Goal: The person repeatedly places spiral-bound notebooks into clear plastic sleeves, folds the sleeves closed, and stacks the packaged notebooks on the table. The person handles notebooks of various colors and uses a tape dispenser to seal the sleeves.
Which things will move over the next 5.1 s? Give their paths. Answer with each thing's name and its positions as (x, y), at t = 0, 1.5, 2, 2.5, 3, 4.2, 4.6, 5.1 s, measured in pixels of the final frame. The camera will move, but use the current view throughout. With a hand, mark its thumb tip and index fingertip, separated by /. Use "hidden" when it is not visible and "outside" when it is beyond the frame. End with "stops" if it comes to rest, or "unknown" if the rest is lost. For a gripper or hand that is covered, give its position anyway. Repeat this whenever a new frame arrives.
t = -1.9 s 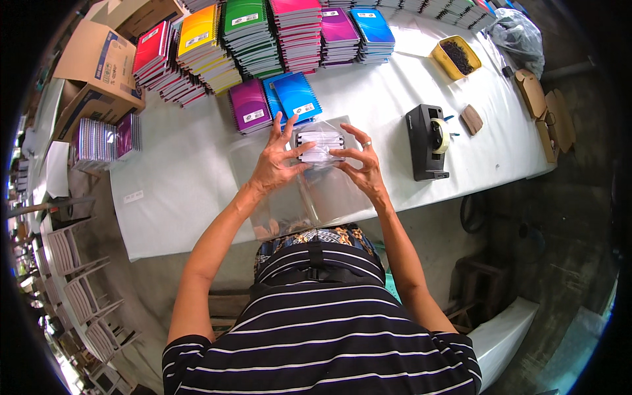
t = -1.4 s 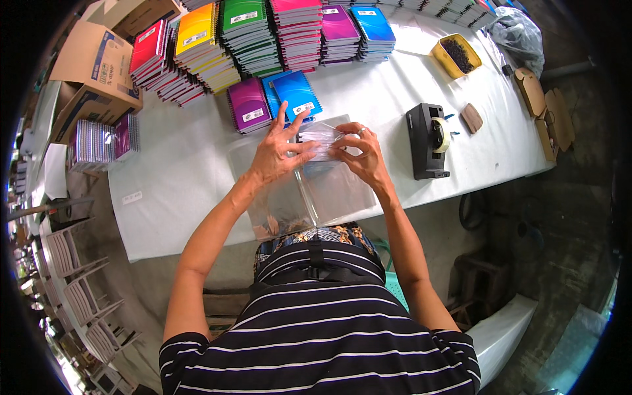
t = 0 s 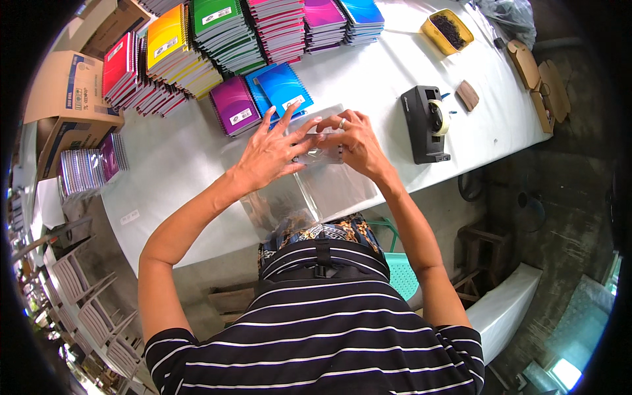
plastic-wrapped notebook pack with purple cover: (322, 144) (325, 152) (326, 146) (303, 180) (123, 156) (102, 156) stops
bunch of assorted-color spiral notebooks: hidden hidden hidden hidden hidden hidden (317, 8) (283, 125)
left hand: (300, 168)/(321, 138) (305, 161)/(324, 140) (323, 153)/(333, 130) (224, 193)/(208, 173) (71, 218)/(76, 209) (119, 232)/(111, 230) (197, 162)/(182, 149) (276, 118)/(285, 112)
right hand: (336, 147)/(319, 144) (322, 166)/(319, 176) (326, 166)/(324, 172) (309, 174)/(303, 166) (119, 159)/(133, 143) (333, 69)/(325, 62) (336, 28)/(325, 19) (317, 112)/(315, 103)

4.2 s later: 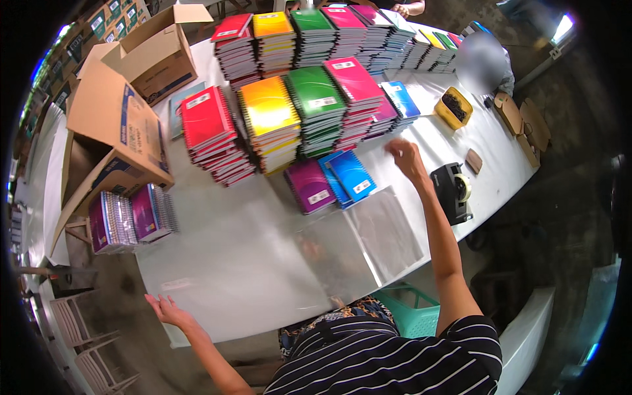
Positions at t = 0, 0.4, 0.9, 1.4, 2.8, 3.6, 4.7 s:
bunch of assorted-color spiral notebooks: hidden (373, 101) (359, 206) (323, 223) (329, 192) (318, 189) (282, 208)
left hand: (160, 297)/(147, 293) (285, 237)/(265, 222) (355, 200)/(358, 195) (312, 221)/(320, 210) (321, 189)/(322, 178) (297, 188)/(309, 175) (252, 208)/(266, 189)
right hand: (388, 158)/(382, 152) (386, 120)/(379, 113) (385, 195)/(385, 188) (353, 191)/(356, 190) (368, 96)/(358, 87) (330, 107)/(318, 99) (299, 196)/(285, 195)

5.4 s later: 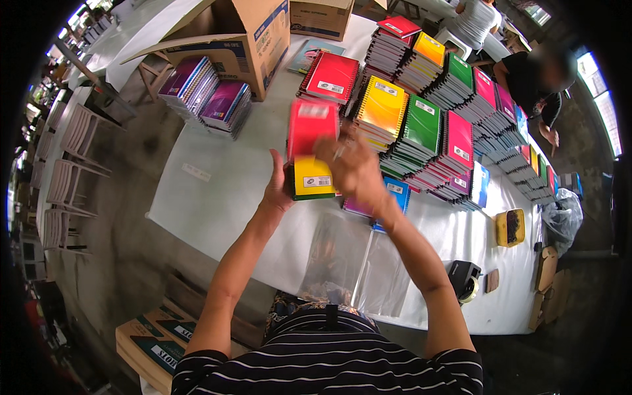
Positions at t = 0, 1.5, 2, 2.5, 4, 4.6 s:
bunch of assorted-color spiral notebooks: (313, 175) (349, 230) (349, 222) (368, 224) (375, 255) (376, 252)
left hand: (270, 149)/(313, 149) (329, 204)/(350, 202) (336, 205)/(345, 205) (350, 205)/(365, 207) (380, 251)/(386, 205) (374, 255)/(388, 211)
right hand: (330, 158)/(319, 149) (372, 213)/(361, 212) (402, 209)/(413, 212) (376, 239)/(389, 238) (367, 263)/(380, 242) (366, 263)/(379, 241)

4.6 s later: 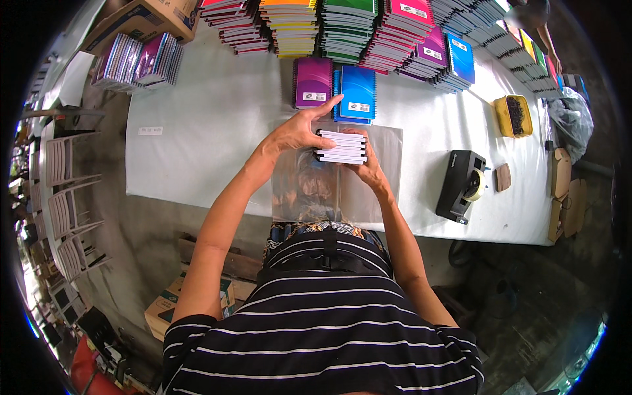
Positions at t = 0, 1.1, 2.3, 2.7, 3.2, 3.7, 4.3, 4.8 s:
bunch of assorted-color spiral notebooks: (342, 147) (343, 141) (344, 166) (334, 166) (337, 172) (337, 165) stops
left hand: (335, 149)/(342, 96) (327, 136)/(338, 127) (334, 192)/(325, 133) (332, 182)/(318, 127) (319, 187)/(320, 146) (327, 162)/(324, 163) (321, 160)/(315, 150) (300, 179)/(302, 160)
right hand: (338, 163)/(346, 135) (420, 90)/(427, 90) (339, 186)/(356, 146) (326, 190)/(345, 152) (335, 186)/(353, 154) (343, 169)/(356, 161) (358, 169)/(369, 164) (394, 184)/(402, 184)

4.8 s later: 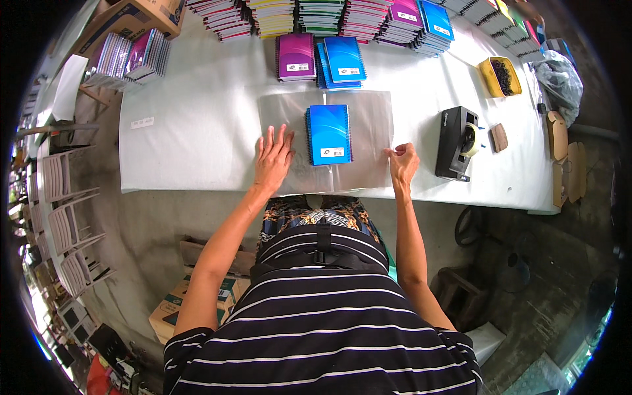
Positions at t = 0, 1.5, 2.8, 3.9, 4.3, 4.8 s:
left hand: (292, 153)/(292, 132) (338, 147)/(307, 112) (282, 159)/(276, 141) (318, 132)/(302, 123) (320, 136)/(341, 112) (321, 132)/(336, 133)
right hand: (389, 150)/(397, 150) (343, 179)/(339, 183) (344, 151)/(331, 145) (317, 142)/(330, 143) (322, 145)/(332, 147) (347, 153)/(336, 146)

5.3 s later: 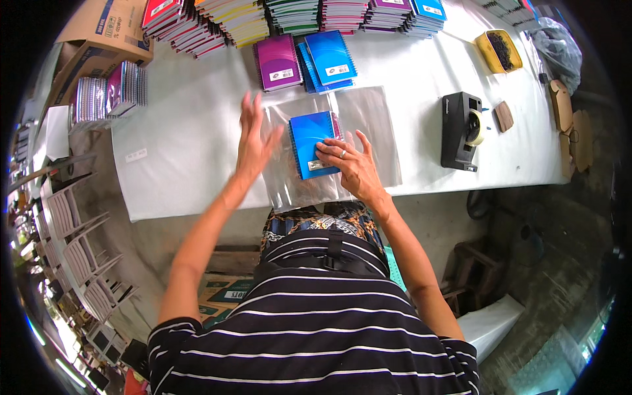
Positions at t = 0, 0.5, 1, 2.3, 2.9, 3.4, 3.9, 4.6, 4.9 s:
bunch of assorted-color spiral notebooks: (316, 145) (328, 143) (329, 142) (328, 142) (329, 142) (326, 140) (321, 141) (330, 143) (329, 141)
clear plastic wrapping sheet: (311, 151) (319, 149) (321, 149) (325, 147) (328, 146) (326, 146) (322, 146) (332, 148) (331, 146)
left hand: (286, 130)/(272, 102) (307, 155)/(300, 135) (286, 171)/(265, 151) (320, 141)/(337, 135) (323, 139)/(343, 112) (318, 125)/(349, 83) (315, 129)/(351, 82) (322, 133)/(349, 81) (326, 126)/(343, 78)
right hand: (343, 164)/(319, 155) (356, 161)/(332, 155) (354, 159)/(333, 152) (361, 164)/(331, 150) (354, 165)/(327, 151) (472, 160)/(471, 159) (462, 176)/(464, 176) (327, 142)/(335, 132) (330, 148)/(352, 134)

